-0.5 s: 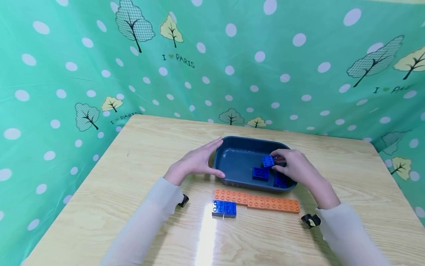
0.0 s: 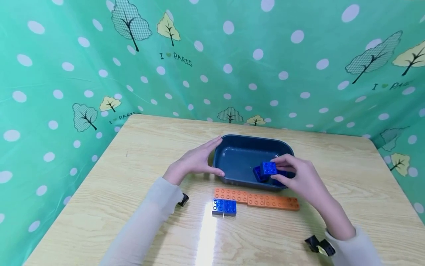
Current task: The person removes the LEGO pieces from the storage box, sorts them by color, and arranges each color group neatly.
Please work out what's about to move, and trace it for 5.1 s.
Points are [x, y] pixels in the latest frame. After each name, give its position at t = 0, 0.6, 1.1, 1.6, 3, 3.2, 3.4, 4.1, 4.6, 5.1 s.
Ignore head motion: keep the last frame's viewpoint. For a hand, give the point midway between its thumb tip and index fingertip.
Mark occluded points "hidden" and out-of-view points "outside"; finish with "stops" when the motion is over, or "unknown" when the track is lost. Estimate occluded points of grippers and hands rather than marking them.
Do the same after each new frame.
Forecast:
small square blue LEGO brick: [269, 168] [252, 201] [245, 209] [243, 208] stops
right hand: [271, 171] [254, 204] [245, 212] [243, 211] [254, 175] [259, 165] [262, 160] [251, 169] stops

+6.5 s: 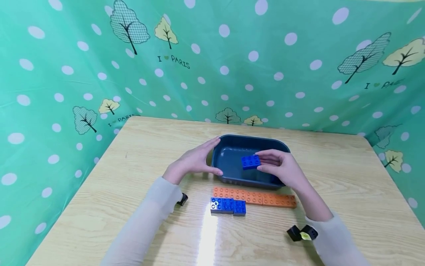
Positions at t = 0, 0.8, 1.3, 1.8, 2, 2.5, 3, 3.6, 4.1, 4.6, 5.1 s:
rectangular blue LEGO brick: [251, 162] [259, 198] [258, 211] [255, 209] stops
rectangular blue LEGO brick: [278, 175] [278, 175] [278, 175] [278, 175] [278, 175] [278, 175] [278, 175] hidden hidden [272, 172] [281, 191]
right hand: [255, 162] [265, 199] [264, 215] [262, 213] [261, 213] [268, 199] [273, 161] [275, 169] [268, 175] [270, 167] [284, 191]

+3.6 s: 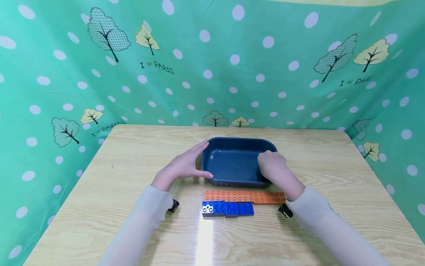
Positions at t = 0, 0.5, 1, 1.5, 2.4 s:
rectangular blue LEGO brick: hidden hidden [259, 171] [268, 189] hidden
right hand: [262, 168] [256, 174] [257, 166] [271, 188] unknown

